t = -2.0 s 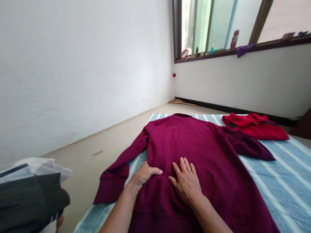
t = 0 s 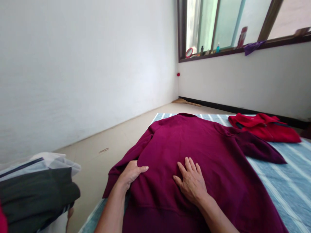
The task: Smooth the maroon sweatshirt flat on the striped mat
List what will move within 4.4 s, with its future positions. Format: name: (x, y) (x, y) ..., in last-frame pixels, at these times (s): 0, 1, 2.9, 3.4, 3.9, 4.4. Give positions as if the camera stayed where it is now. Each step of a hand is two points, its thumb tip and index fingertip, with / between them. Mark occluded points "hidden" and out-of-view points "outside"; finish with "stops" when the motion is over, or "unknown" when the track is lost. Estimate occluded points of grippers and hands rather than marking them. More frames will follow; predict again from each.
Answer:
maroon sweatshirt: (192, 161) (192, 161) (191, 160) (191, 156) (188, 147) (190, 146)
left hand: (151, 168)/(150, 165) (148, 164)/(147, 166) (131, 183)/(125, 189) (161, 164)/(160, 166) (168, 130)/(170, 132) (169, 130)/(171, 130)
right hand: (174, 176)/(178, 163) (174, 176)/(177, 162) (172, 174)/(175, 161) (173, 170)/(176, 163) (159, 152)/(164, 141) (162, 152)/(164, 142)

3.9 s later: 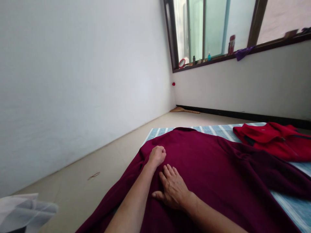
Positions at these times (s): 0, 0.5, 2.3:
left hand: (164, 154)/(166, 156) (167, 151)/(169, 151) (132, 148)/(134, 148)

